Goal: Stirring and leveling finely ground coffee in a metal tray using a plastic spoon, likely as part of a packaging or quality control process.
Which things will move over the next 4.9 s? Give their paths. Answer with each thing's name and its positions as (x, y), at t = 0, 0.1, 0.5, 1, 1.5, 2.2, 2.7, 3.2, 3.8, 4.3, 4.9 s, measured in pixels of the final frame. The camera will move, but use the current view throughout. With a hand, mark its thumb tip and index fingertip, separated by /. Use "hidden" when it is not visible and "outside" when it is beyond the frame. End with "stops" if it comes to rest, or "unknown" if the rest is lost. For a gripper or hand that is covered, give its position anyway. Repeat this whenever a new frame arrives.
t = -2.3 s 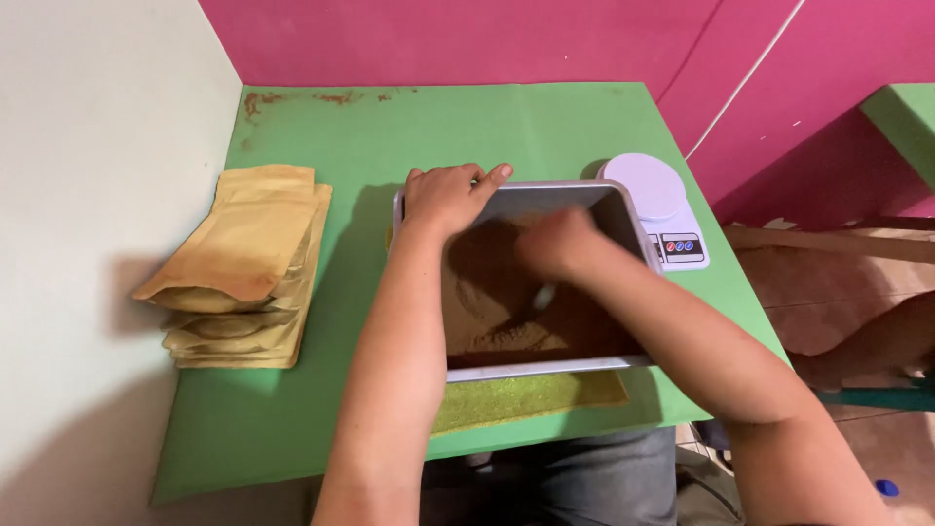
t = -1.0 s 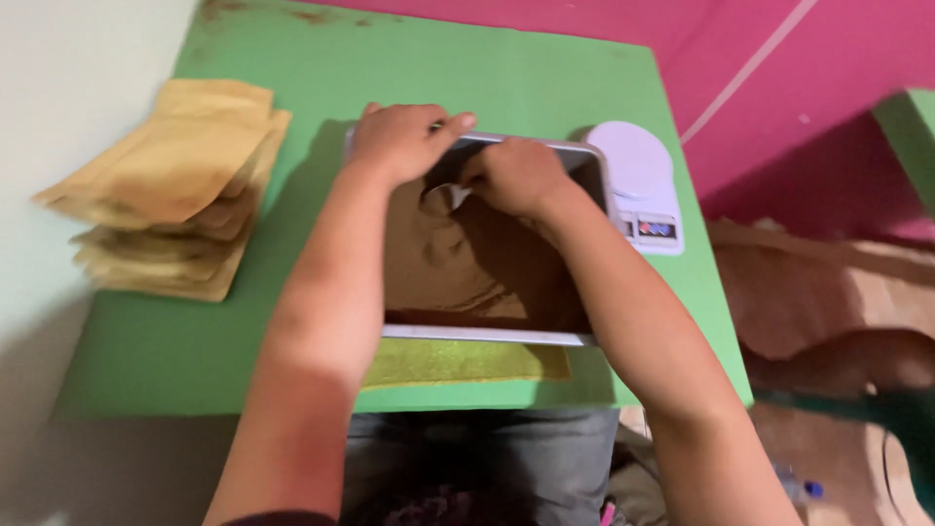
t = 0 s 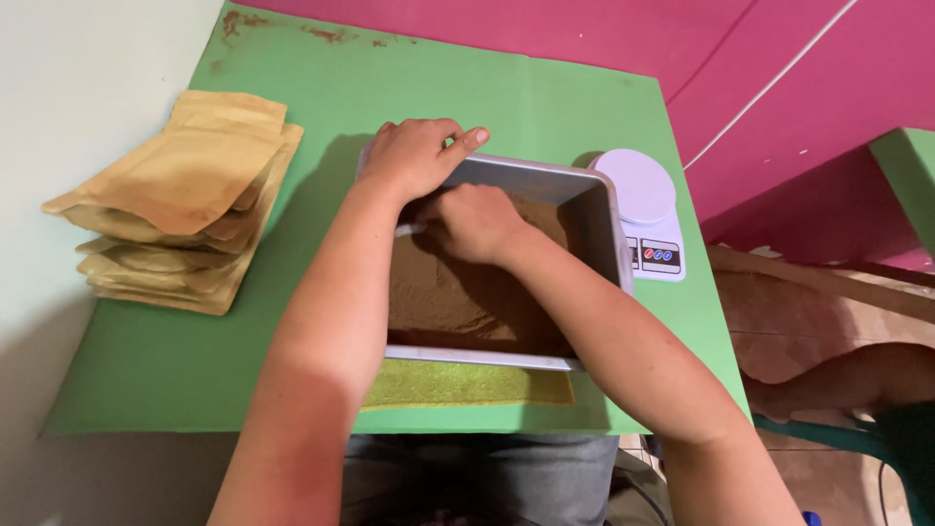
white plastic spoon: (412, 229) (423, 249) (446, 213) (546, 227) (549, 253) (525, 204) (559, 233) (565, 223) (568, 266) (533, 256) (445, 225)
right hand: (429, 233)/(422, 229) (439, 239)/(439, 233) (471, 207)/(474, 201) (577, 217)/(576, 224) (571, 237)/(580, 241) (557, 202)/(563, 210) (584, 217)/(588, 222) (600, 205)/(596, 215) (596, 248)/(602, 246) (549, 246)/(554, 245) (461, 209)/(466, 211)

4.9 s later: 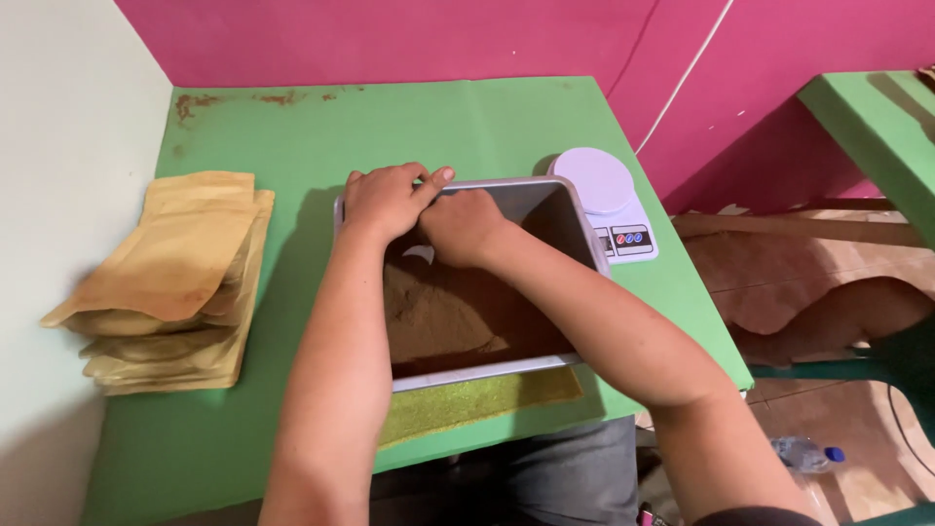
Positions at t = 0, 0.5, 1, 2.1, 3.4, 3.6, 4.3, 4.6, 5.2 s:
white plastic spoon: (425, 253) (431, 237) hidden (394, 252) (397, 329) (436, 306) (418, 273) (411, 261) (418, 261)
left hand: (449, 168)/(429, 189) (418, 175)/(426, 150) (435, 160)/(425, 174) (407, 168)/(397, 178) (412, 168)/(400, 188) stops
right hand: (437, 235)/(442, 236) (446, 233)/(451, 228) (413, 274)/(406, 273) (416, 254)/(427, 249) (413, 321)/(413, 318) (441, 292)/(439, 295) (416, 282)/(426, 280) (426, 246)/(432, 248) (435, 246)/(446, 245)

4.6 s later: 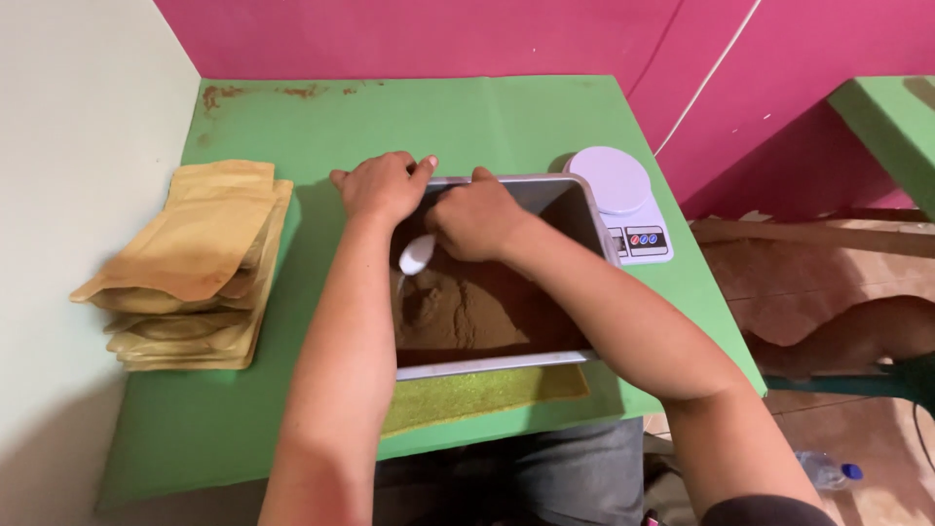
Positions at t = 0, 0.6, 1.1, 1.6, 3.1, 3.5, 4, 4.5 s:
white plastic spoon: (422, 248) (429, 249) (415, 256) (417, 233) (433, 289) (441, 304) (501, 279) (439, 274)
left hand: (427, 160)/(417, 177) (426, 159)/(415, 178) (427, 160)/(416, 175) (429, 162)/(417, 179) (432, 154)/(419, 174) (430, 150)/(418, 173) (429, 149)/(417, 174) (454, 169)/(451, 166)
right hand: (437, 235)/(443, 237) (446, 235)/(457, 234) (428, 248)/(426, 245) (434, 225)/(429, 224) (438, 284)/(435, 286) (460, 289)/(470, 281) (501, 274)/(506, 269) (444, 267)/(456, 265)

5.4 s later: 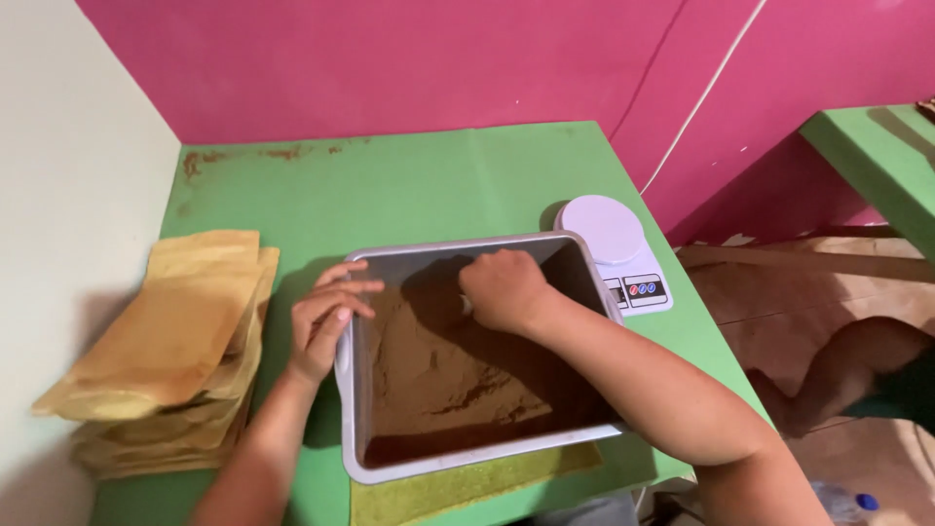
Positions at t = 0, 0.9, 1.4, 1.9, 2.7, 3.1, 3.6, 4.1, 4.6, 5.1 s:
white plastic spoon: (467, 304) (548, 276) (470, 309) (442, 285) stops
left hand: (345, 309)/(373, 316) (346, 311)/(363, 258) (335, 303)/(358, 261) (337, 303)/(361, 258) (342, 307)/(365, 259) (345, 303)/(364, 257) (344, 303)/(364, 259) (344, 303)/(364, 262) (336, 306)/(359, 265) (346, 309)/(367, 262)
right hand: (484, 294)/(486, 294) (582, 268)/(581, 271) (485, 287)/(492, 293) (542, 318)/(540, 306) (503, 308)/(516, 307) (531, 296)/(532, 291) (522, 290)/(532, 289) (529, 296)/(530, 286) (550, 280)/(555, 285) (512, 327)/(506, 316)

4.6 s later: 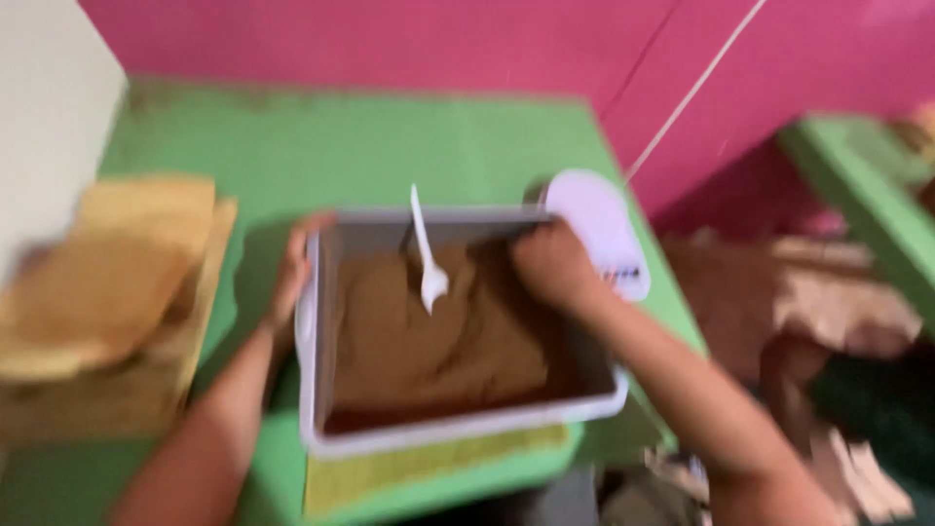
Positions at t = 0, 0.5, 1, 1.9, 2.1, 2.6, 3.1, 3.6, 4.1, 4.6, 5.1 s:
left hand: (300, 265)/(329, 224) (312, 267)/(338, 220) (309, 266)/(333, 218) (312, 262)/(337, 216) (312, 261)/(337, 213) (302, 261)/(330, 211) (310, 274)/(338, 215) (308, 274)/(340, 217) (318, 273)/(336, 217) stops
right hand: (529, 258)/(533, 264) (490, 300)/(484, 289) (409, 293)/(427, 292) (374, 339)/(383, 337) (394, 302)/(402, 307) (392, 318)/(407, 308) (399, 294)/(376, 218) (390, 289)/(390, 198) (373, 288)/(356, 212) (338, 361)/(302, 291) (372, 276)/(370, 270)

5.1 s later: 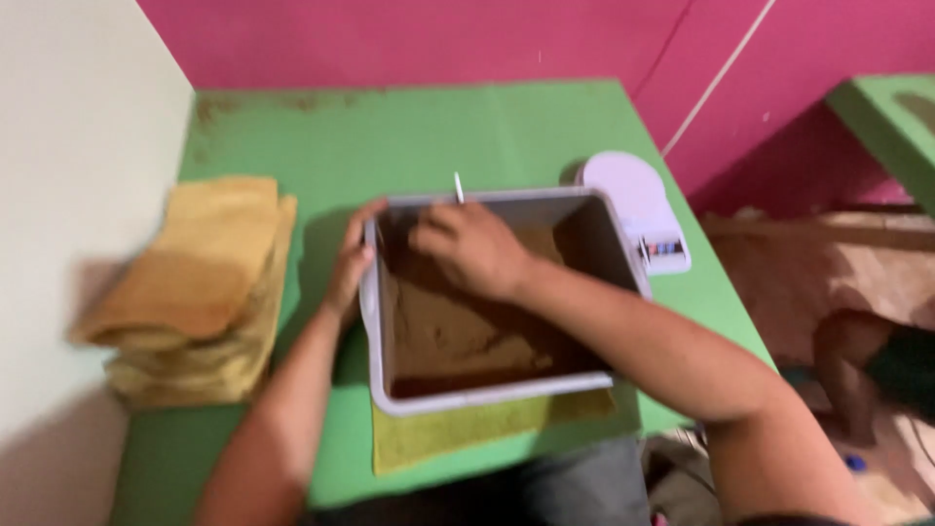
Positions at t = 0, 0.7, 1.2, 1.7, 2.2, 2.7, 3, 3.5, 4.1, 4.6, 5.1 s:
white plastic spoon: (460, 194) (496, 239) (516, 263) (512, 263) (519, 245) (486, 238) (431, 224) (389, 217) (506, 215) (435, 208) (450, 207)
right hand: (423, 251)/(421, 245) (495, 228)/(498, 231) (533, 235)/(541, 237) (556, 260)/(562, 251) (568, 238)/(564, 238) (522, 242)/(518, 237) (496, 215)/(489, 214) (465, 228)/(457, 221) (538, 213)/(534, 221) (452, 232)/(451, 240) (474, 226)/(474, 232)

